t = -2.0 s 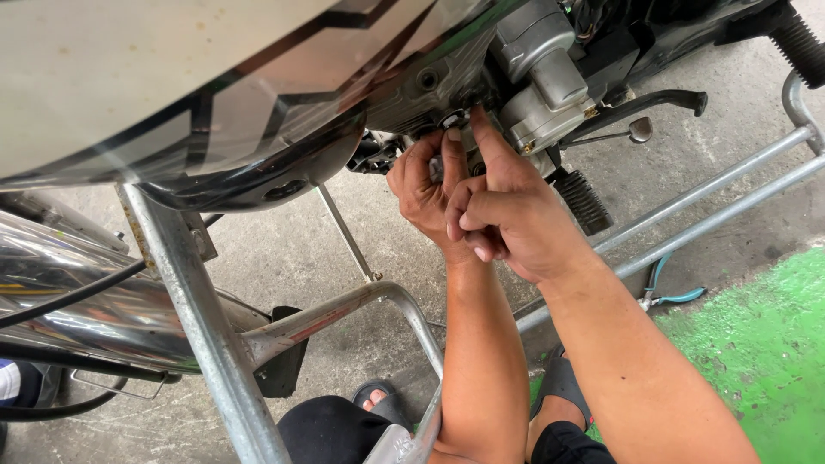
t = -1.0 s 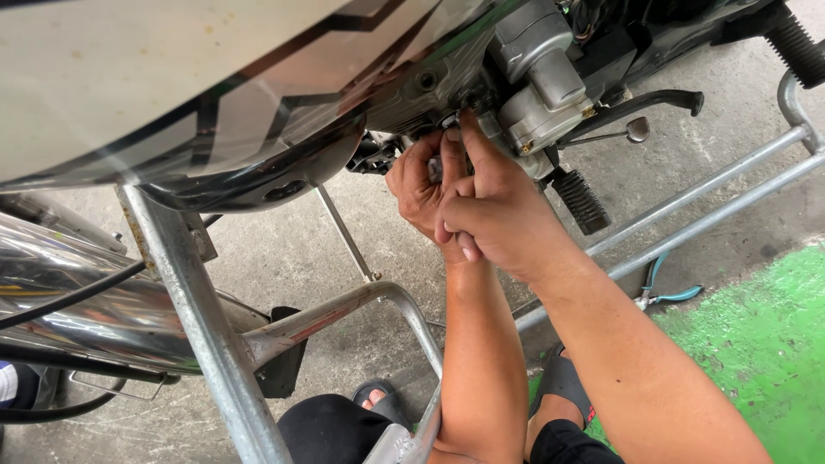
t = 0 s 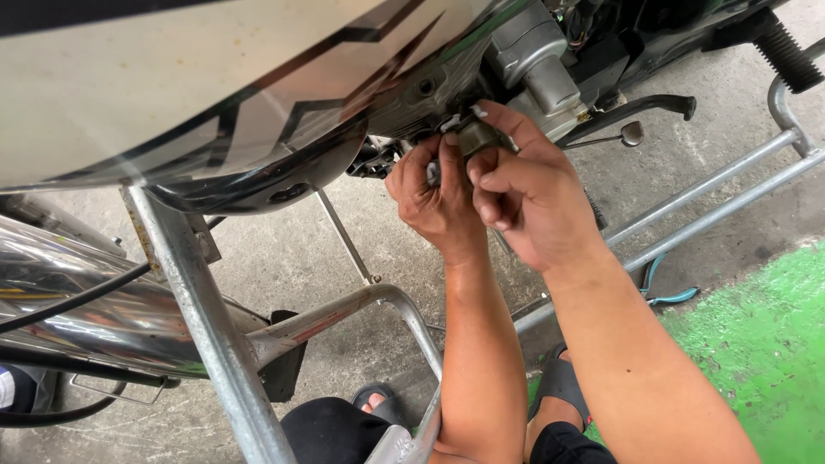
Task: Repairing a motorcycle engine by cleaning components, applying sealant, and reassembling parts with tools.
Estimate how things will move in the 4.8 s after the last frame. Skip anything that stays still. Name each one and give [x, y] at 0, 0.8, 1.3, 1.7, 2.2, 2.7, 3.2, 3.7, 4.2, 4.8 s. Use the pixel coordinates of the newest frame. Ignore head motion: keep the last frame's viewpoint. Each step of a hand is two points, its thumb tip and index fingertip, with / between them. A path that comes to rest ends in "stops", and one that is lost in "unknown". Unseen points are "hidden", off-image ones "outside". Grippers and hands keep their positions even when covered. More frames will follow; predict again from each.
small grey sealant tube: [433, 173] [432, 172] [432, 171] [432, 173] [435, 174] [411, 194] [416, 191] [437, 174] stops
left hand: [447, 140]/[444, 142] [445, 138]/[443, 143] [444, 137]/[444, 140] [443, 139]/[442, 140] [443, 150]/[442, 142] [415, 177]/[405, 162] [424, 167]/[415, 155] [456, 142]/[441, 142] [452, 140]/[444, 146] [456, 138]/[448, 147]
right hand: [487, 183]/[471, 121] [481, 194]/[455, 132] [467, 196]/[451, 124] [467, 196]/[446, 126] [449, 172]/[443, 125] [453, 200]/[441, 153] [498, 186]/[485, 118] [484, 200]/[500, 117] [473, 205]/[491, 122] [463, 208]/[495, 117]

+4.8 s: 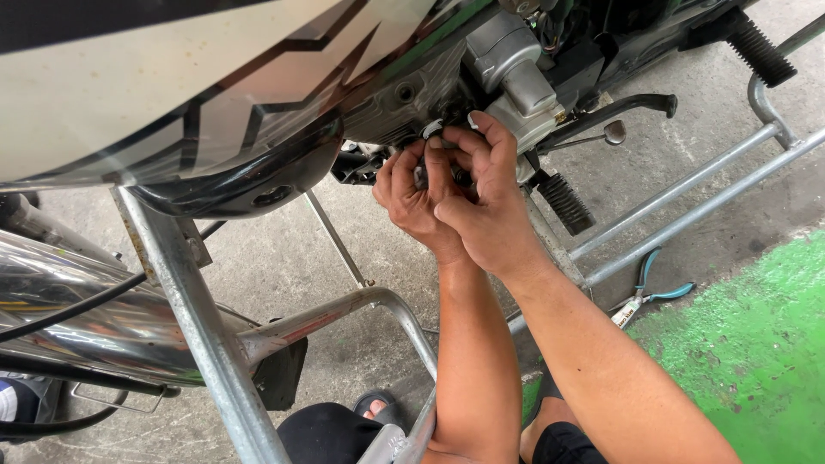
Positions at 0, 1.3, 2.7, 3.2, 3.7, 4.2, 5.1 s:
right hand: [445, 206]/[471, 119] [472, 200]/[462, 123] [424, 211]/[431, 122] [446, 211]/[430, 138] [467, 180]/[461, 116] [467, 189]/[457, 110] [402, 175]/[396, 135]

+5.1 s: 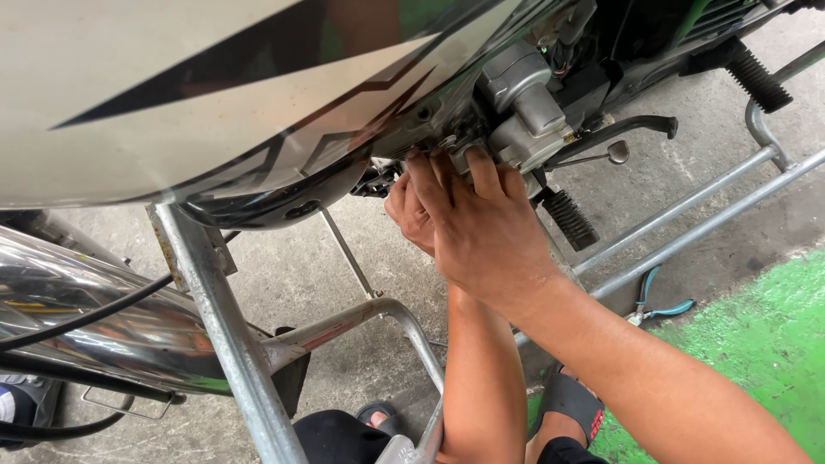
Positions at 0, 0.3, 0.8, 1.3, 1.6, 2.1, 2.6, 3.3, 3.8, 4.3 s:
right hand: [422, 193]/[417, 155] [450, 185]/[452, 130] [479, 197]/[477, 111] [479, 184]/[463, 125] [484, 188]/[507, 104] [476, 183]/[469, 123] [457, 173]/[458, 122] [482, 189]/[480, 115] [445, 189]/[426, 140] [479, 194]/[490, 114]

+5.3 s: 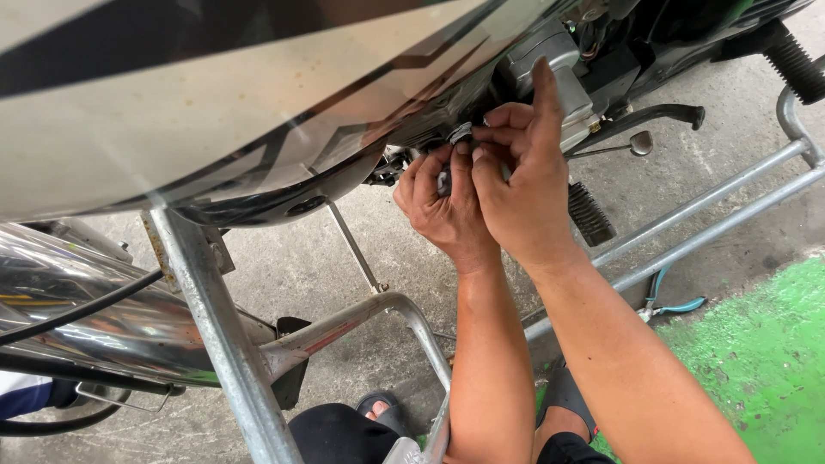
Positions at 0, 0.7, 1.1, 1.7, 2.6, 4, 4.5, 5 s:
left hand: [463, 148]/[453, 148] [461, 148]/[454, 148] [462, 149]/[456, 148] [456, 150]/[444, 150] [460, 162]/[437, 154] [465, 145]/[458, 145] stops
right hand: [483, 151]/[540, 65] [483, 137]/[542, 50] [490, 146]/[541, 69] [485, 169]/[530, 87] [392, 262]/[418, 142] [532, 169]/[470, 133] [509, 171]/[468, 125] [494, 195]/[465, 147]

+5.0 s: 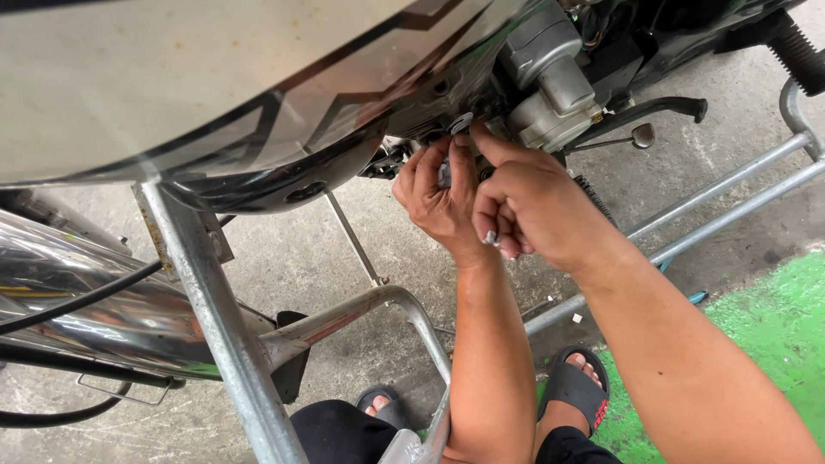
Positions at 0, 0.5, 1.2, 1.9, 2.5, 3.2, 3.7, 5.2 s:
left hand: [459, 141]/[452, 141] [458, 141]/[451, 141] [455, 142]/[454, 141] [455, 143]/[456, 143] [456, 144]/[466, 146] [455, 144]/[463, 145] [458, 144]/[459, 145] [452, 171]/[446, 153]
right hand: [492, 193]/[462, 144] [513, 162]/[505, 88] [501, 165]/[505, 81] [495, 173]/[502, 81] [489, 176]/[491, 90] [503, 174]/[515, 88] [493, 162]/[491, 96] [468, 152]/[528, 78]

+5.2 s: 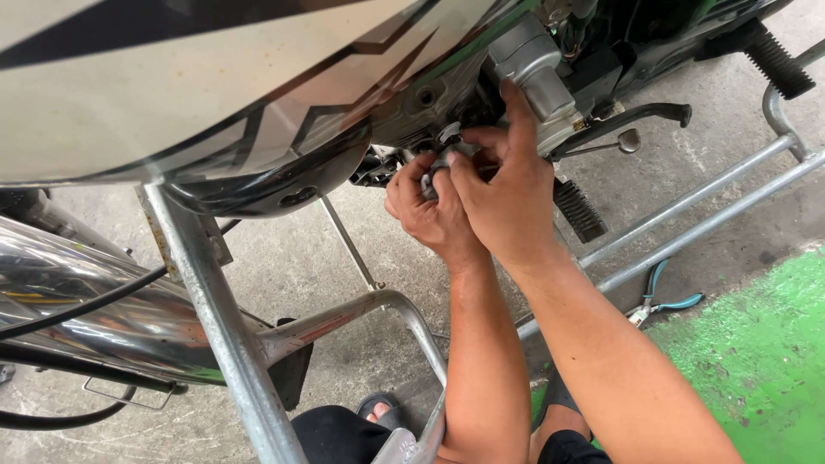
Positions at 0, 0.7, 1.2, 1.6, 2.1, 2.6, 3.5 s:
small grey sealant tube: [428, 186] [406, 209] stops
left hand: [440, 175]/[434, 158] [414, 197]/[406, 180] [412, 198]/[406, 179] [412, 200]/[404, 178] [420, 197]/[409, 179] [424, 195]/[412, 178] [415, 202]/[406, 181]
right hand: [452, 155]/[506, 85] [437, 150]/[500, 81] [443, 154]/[484, 80] [443, 155]/[487, 80] [459, 188]/[518, 108] [459, 210]/[505, 117] [524, 209]/[516, 133]

